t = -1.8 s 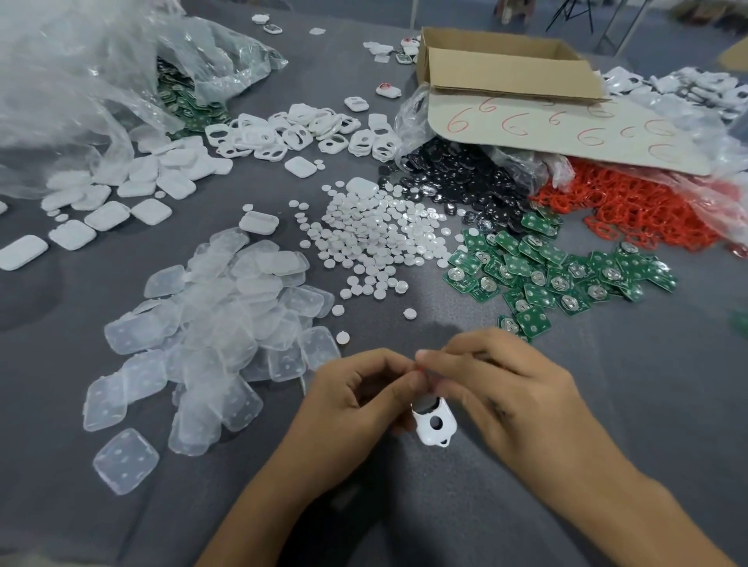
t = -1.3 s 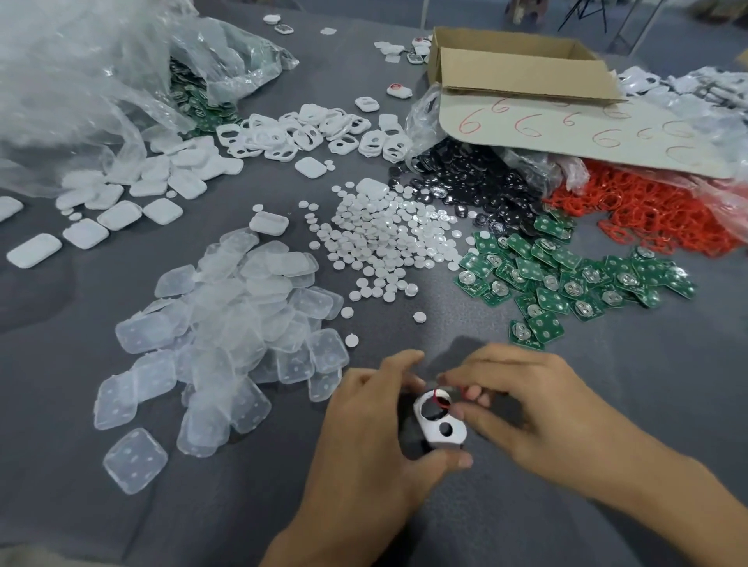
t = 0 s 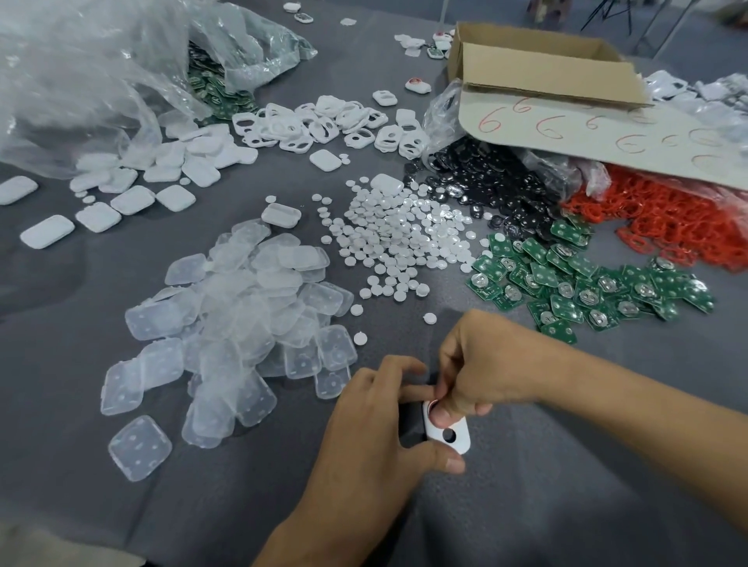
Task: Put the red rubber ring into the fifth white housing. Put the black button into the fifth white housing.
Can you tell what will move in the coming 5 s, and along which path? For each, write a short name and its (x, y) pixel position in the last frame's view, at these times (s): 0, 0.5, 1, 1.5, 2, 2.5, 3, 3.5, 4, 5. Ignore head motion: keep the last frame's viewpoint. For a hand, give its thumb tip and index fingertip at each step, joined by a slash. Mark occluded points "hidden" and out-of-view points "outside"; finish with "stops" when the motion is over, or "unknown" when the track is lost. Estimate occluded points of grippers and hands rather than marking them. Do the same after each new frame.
white plastic housing: (446, 428) (440, 398) (448, 421) (448, 421) (448, 421) (448, 421) (448, 421) (448, 429) (449, 426) (445, 419)
black button: hidden hidden hidden hidden (473, 195) (500, 277) (501, 372) (468, 394) (441, 411) (442, 408)
left hand: (463, 477)/(432, 377) (455, 445)/(439, 360) (469, 290)/(478, 272) (461, 188)/(466, 194) (463, 185)/(471, 175) (485, 298)/(498, 265) (491, 485)/(444, 357) (479, 480)/(438, 351) (477, 484)/(441, 362) (472, 472)/(434, 369)
right hand: (429, 425)/(450, 404) (443, 424)/(436, 397) (481, 287)/(475, 279) (491, 213)/(471, 204) (478, 202)/(492, 197) (512, 306)/(502, 265) (497, 389)/(502, 367) (458, 436)/(433, 411) (439, 419)/(440, 403) (437, 326)/(438, 326)

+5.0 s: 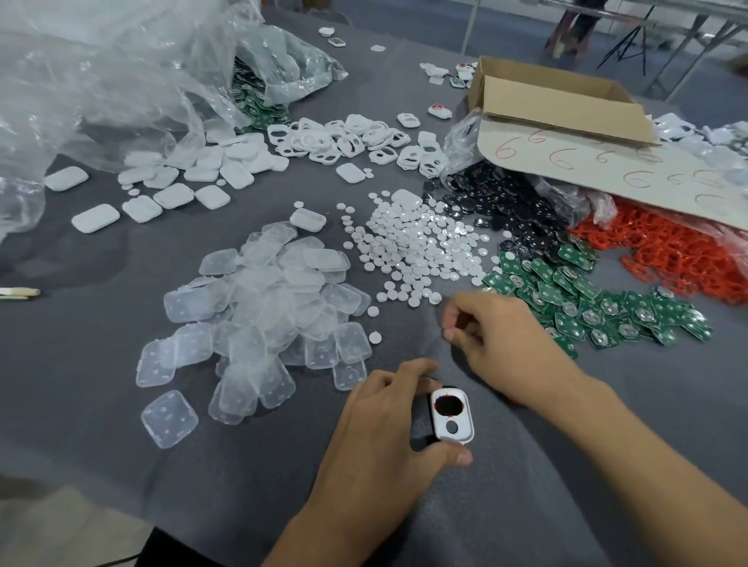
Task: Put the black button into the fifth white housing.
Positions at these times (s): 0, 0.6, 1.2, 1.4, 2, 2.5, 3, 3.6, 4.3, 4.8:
left hand: (474, 465)/(444, 368) (476, 465)/(443, 372) (474, 466)/(445, 374) (474, 468)/(448, 378) (464, 459)/(442, 381) (471, 460)/(449, 378) (471, 460)/(450, 381) (448, 444)/(443, 385) (472, 454)/(449, 392) (471, 453)/(453, 390)
right hand: (447, 332)/(448, 331) (486, 382)/(489, 382) (459, 430)/(462, 437) (454, 426)/(463, 430) (454, 410)/(450, 408) (456, 422)/(449, 402) (474, 418)/(456, 410) (479, 539)/(444, 443) (449, 434)/(454, 438) (464, 414)/(464, 420)

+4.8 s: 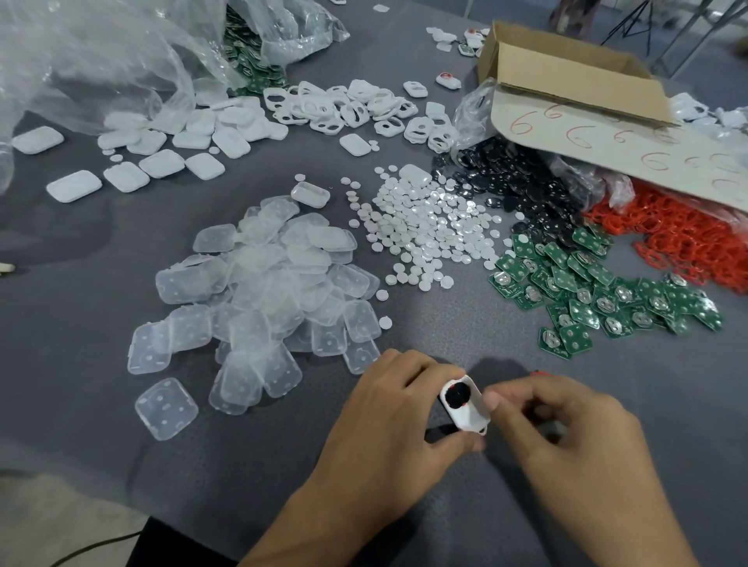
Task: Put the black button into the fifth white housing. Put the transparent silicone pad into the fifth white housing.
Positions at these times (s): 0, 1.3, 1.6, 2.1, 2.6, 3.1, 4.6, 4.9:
transparent silicone pad: (361, 320) (487, 351) (482, 373) (479, 392) (467, 396) stops
left hand: (488, 445)/(469, 380) (475, 429)/(467, 364) (486, 404)/(468, 379) (485, 445)/(459, 334) (478, 439)/(459, 329) (478, 436)/(460, 337) (482, 437)/(472, 356) (482, 438)/(471, 355)
right hand: (481, 405)/(483, 412) (501, 340)/(490, 343) (498, 367)/(486, 364) (486, 369)/(481, 372) (471, 379)/(474, 384) (470, 403)/(465, 389) (529, 399)/(519, 378) (527, 394)/(520, 383)

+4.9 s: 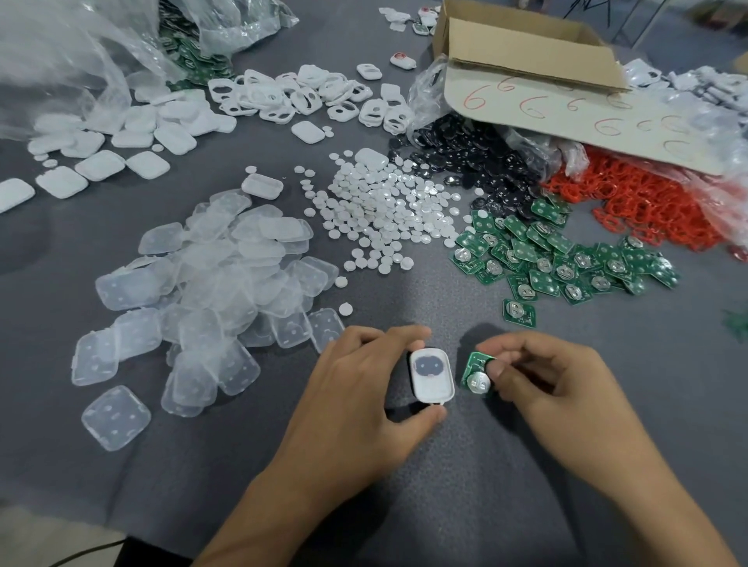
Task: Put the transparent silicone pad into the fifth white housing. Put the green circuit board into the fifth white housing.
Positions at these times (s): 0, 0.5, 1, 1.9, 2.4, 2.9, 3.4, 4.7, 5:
green circuit board: (478, 373) (472, 378) (473, 376) (430, 371) (429, 372) (426, 372) (426, 372) (432, 371) (433, 372)
right hand: (490, 366)/(480, 357) (472, 407)/(459, 359) (474, 405)/(460, 360) (436, 400)/(433, 383) (442, 395)/(434, 378) (443, 390)/(438, 385) (439, 393)/(435, 393) (445, 389)/(439, 362) (440, 396)/(432, 369)

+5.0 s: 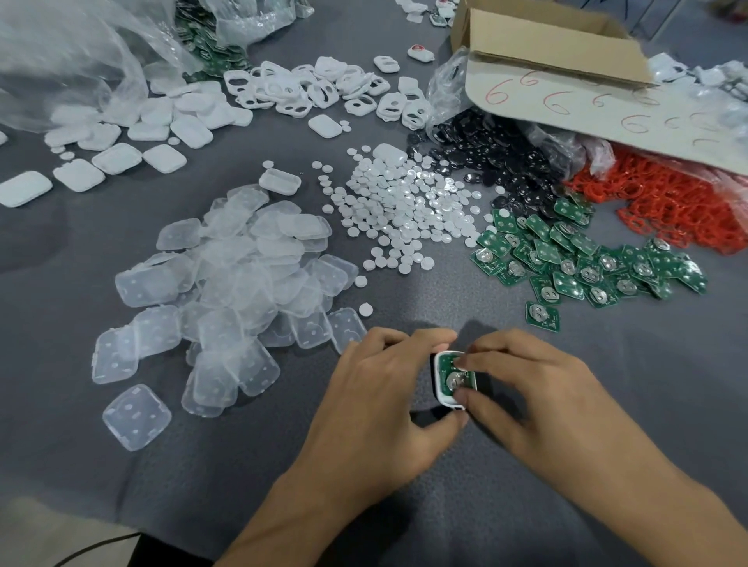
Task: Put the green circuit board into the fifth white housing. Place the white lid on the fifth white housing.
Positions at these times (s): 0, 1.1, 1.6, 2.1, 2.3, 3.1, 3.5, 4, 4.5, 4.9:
white plastic lid: (165, 158) (165, 158) (165, 158) (165, 158) (165, 158) (165, 158) (182, 144) (212, 120) (457, 283) (504, 332)
left hand: (465, 413)/(454, 335) (465, 412)/(454, 338) (464, 412)/(454, 338) (463, 413)/(456, 337) (464, 412)/(456, 337) (320, 197)/(327, 173) (146, 142)/(153, 140) (200, 104)/(206, 95) (438, 291)/(461, 244) (505, 367)/(488, 293)
right hand: (464, 401)/(456, 373) (463, 400)/(459, 384) (464, 396)/(467, 393) (463, 403)/(455, 380) (460, 403)/(455, 384) (339, 231)/(312, 210) (169, 146)/(169, 149) (244, 119)/(211, 109) (489, 287)/(469, 265) (522, 343)/(522, 321)

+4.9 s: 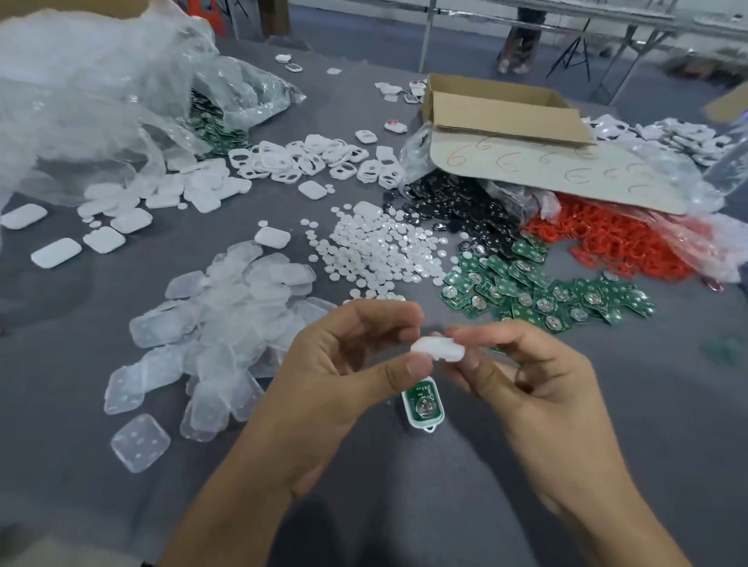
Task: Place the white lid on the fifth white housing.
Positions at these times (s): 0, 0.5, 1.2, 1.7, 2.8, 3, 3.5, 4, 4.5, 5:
white plastic lid: (437, 348) (428, 378) (472, 375) (482, 413) hidden hidden hidden (455, 421) (455, 421) (463, 422)
left hand: (428, 371)/(420, 317) (424, 403)/(424, 348) (446, 384)/(427, 322) (437, 438)/(425, 339) (429, 434)/(412, 335) (425, 433)/(410, 335) (422, 434)/(408, 338) (433, 433)/(414, 337) (407, 426)/(409, 341) (424, 422)/(407, 336)
right hand: (458, 358)/(455, 341) (444, 398)/(439, 347) (472, 399)/(475, 363) (468, 434)/(473, 382) (420, 427)/(425, 410) (424, 426)/(426, 411) (423, 425)/(421, 408) (429, 423)/(417, 404) (529, 474)/(468, 425) (488, 464)/(464, 419)

